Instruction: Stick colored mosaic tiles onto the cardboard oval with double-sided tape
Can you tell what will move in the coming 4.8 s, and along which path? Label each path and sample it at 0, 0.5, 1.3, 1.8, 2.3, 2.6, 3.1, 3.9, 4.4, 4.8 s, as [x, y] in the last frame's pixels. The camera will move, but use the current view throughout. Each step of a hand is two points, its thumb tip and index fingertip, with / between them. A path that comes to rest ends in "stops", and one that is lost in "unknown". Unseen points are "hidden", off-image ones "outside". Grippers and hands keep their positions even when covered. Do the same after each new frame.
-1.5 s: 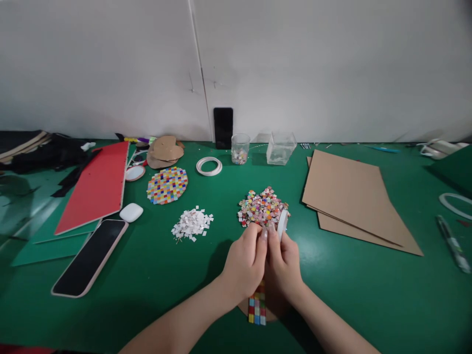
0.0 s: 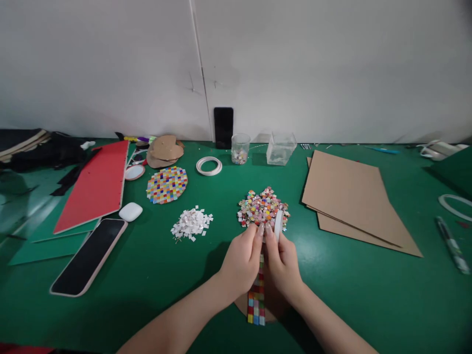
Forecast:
left hand: [260, 231]/[266, 243] [261, 234]/[264, 247] [258, 231]/[262, 245] [261, 229]/[267, 241] [258, 231]/[263, 243] [255, 230]/[261, 241] [259, 227]/[266, 238] [256, 231]/[258, 245] [258, 226]/[257, 243] [265, 226]/[256, 239]
right hand: [267, 232]/[263, 245] [264, 234]/[256, 238] [263, 233]/[257, 241] [267, 229]/[262, 241] [261, 232]/[257, 242] [260, 234]/[253, 238] [265, 229]/[255, 235] [260, 233]/[252, 237] [259, 233]/[252, 239] [266, 225]/[260, 239]

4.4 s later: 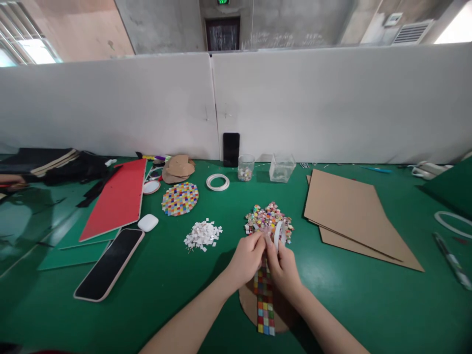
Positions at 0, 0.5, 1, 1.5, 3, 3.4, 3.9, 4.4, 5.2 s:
white double-sided tape roll: [280, 234] [278, 233] [292, 236] hidden [296, 257] [297, 256] [300, 253] [302, 258] [300, 262]
left hand: [265, 236]/[265, 251] [271, 234]/[264, 247] [264, 230]/[261, 243] [260, 232]/[260, 245] [261, 239]/[265, 247] [262, 240]/[267, 248] [264, 237]/[269, 248] [267, 236]/[273, 244] [261, 236]/[265, 249]
right hand: [266, 242]/[259, 248] [272, 235]/[267, 248] [302, 225]/[287, 226] unknown

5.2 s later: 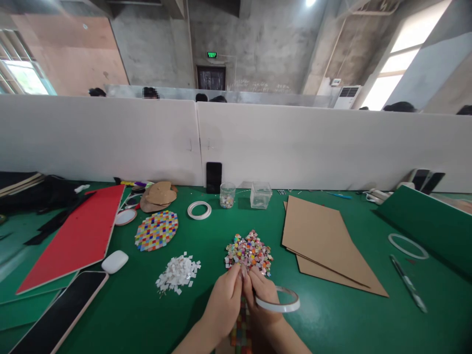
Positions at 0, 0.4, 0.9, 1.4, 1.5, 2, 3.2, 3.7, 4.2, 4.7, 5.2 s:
white double-sided tape roll: [278, 300] [279, 301] [277, 296] [277, 295] [277, 295] [279, 296] [277, 292] [279, 292] stops
left hand: [240, 272]/[244, 287] [240, 272]/[243, 286] [241, 271]/[244, 284] [243, 270]/[250, 275] [242, 270]/[251, 271] [243, 270]/[246, 283] [241, 268]/[245, 284] [242, 265]/[249, 276] [242, 271]/[242, 287] [244, 269]/[242, 288] [245, 267]/[244, 282]
right hand: [246, 275]/[239, 284] [246, 276]/[240, 284] [246, 277]/[238, 289] [246, 275]/[235, 276] [246, 276]/[237, 272] [247, 274]/[242, 288] [244, 273]/[239, 287] [248, 272]/[239, 281] [244, 273]/[242, 289] [245, 275]/[238, 286] [247, 272]/[241, 284]

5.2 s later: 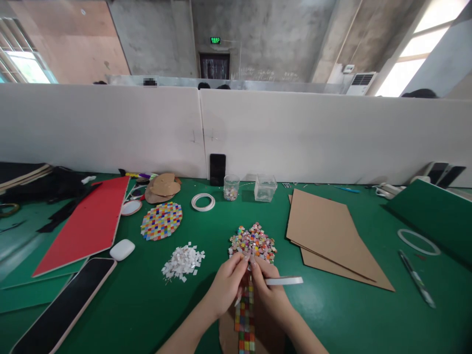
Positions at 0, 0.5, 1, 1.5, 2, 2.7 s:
left hand: [249, 258]/[247, 272] [246, 262]/[248, 274] [244, 264]/[249, 267] [243, 267]/[246, 279] [245, 259]/[247, 273] [244, 266]/[246, 277]

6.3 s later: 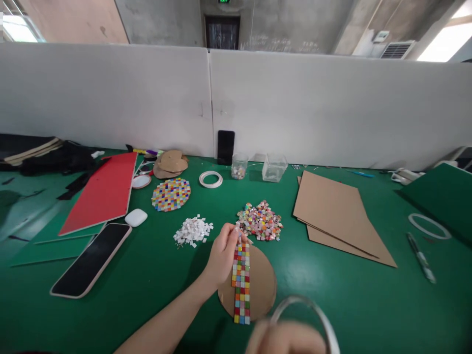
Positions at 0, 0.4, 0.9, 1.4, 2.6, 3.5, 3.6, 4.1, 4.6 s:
white double-sided tape roll: hidden [282, 250] [288, 264] [288, 258] [287, 260] [291, 257] stops
small mosaic tile: [238, 227] [253, 249] [255, 249] [257, 249] [258, 252] [263, 253] stops
left hand: [239, 229]/[243, 240] [249, 249]/[252, 258] [252, 254]/[255, 263] [254, 246]/[256, 261] [254, 256]/[253, 267] [237, 228]/[235, 244] [240, 228]/[238, 244] [252, 236]/[253, 247] [254, 237]/[254, 249]

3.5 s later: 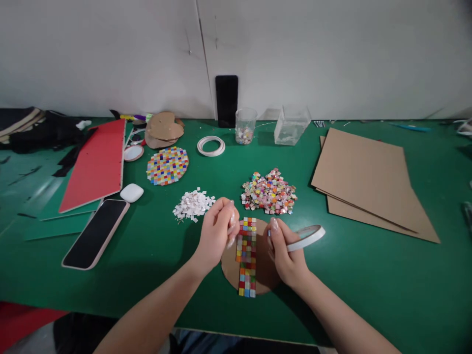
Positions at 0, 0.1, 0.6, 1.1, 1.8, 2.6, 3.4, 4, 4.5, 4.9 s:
left hand: [238, 205]/[235, 225] [241, 205]/[239, 224] [256, 215]/[258, 226] [259, 217]/[258, 230] [258, 215]/[254, 231] [222, 191]/[217, 212] [191, 194]/[189, 198] [193, 195]/[191, 203] [198, 201]/[188, 208] [193, 196]/[184, 203]

